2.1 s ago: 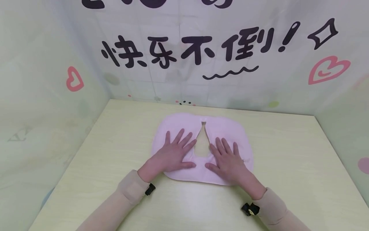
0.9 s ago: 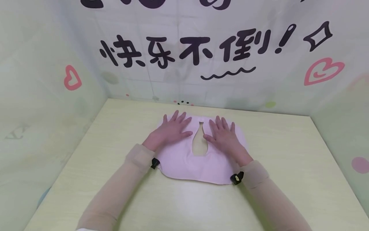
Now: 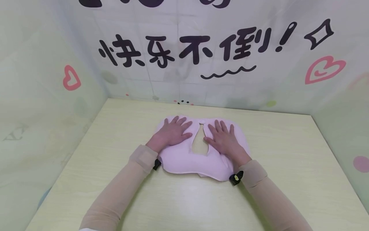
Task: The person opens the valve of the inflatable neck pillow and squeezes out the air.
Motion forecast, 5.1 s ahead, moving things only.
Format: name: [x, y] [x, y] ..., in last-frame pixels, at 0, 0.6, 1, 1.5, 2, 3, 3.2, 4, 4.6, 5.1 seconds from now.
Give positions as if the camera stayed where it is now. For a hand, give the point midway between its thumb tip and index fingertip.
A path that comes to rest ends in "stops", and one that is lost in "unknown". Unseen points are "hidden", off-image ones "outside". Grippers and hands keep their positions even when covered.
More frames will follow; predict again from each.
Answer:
left hand: [187, 127] [189, 118] [191, 123] unknown

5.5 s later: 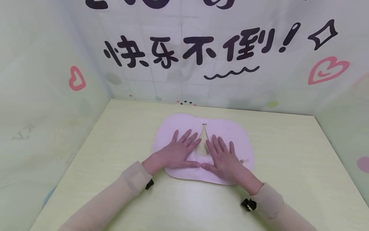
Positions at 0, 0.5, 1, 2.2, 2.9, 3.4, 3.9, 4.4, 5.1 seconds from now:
left hand: [195, 151] [192, 155] [193, 156] [191, 129] [189, 125] [187, 136] [188, 139] [188, 140] [191, 149]
right hand: [199, 151] [200, 154] [200, 154] [212, 132] [214, 130] [214, 140] [213, 141] unknown

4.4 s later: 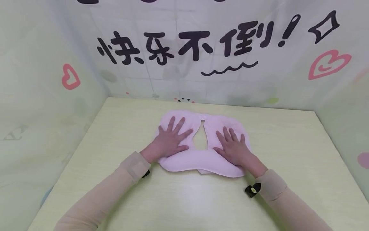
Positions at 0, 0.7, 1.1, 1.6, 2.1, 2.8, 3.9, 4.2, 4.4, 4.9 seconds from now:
left hand: [185, 138] [189, 148] [189, 156] unknown

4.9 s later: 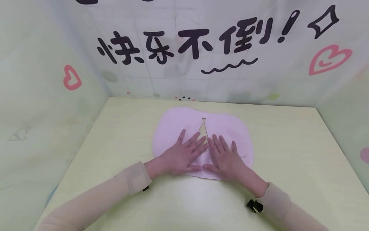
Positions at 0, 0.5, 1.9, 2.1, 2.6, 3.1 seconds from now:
left hand: [199, 155] [199, 164] [190, 123] [188, 127] [179, 139] [176, 140]
right hand: [202, 152] [201, 159] [208, 128] [213, 129] [221, 137] [230, 123]

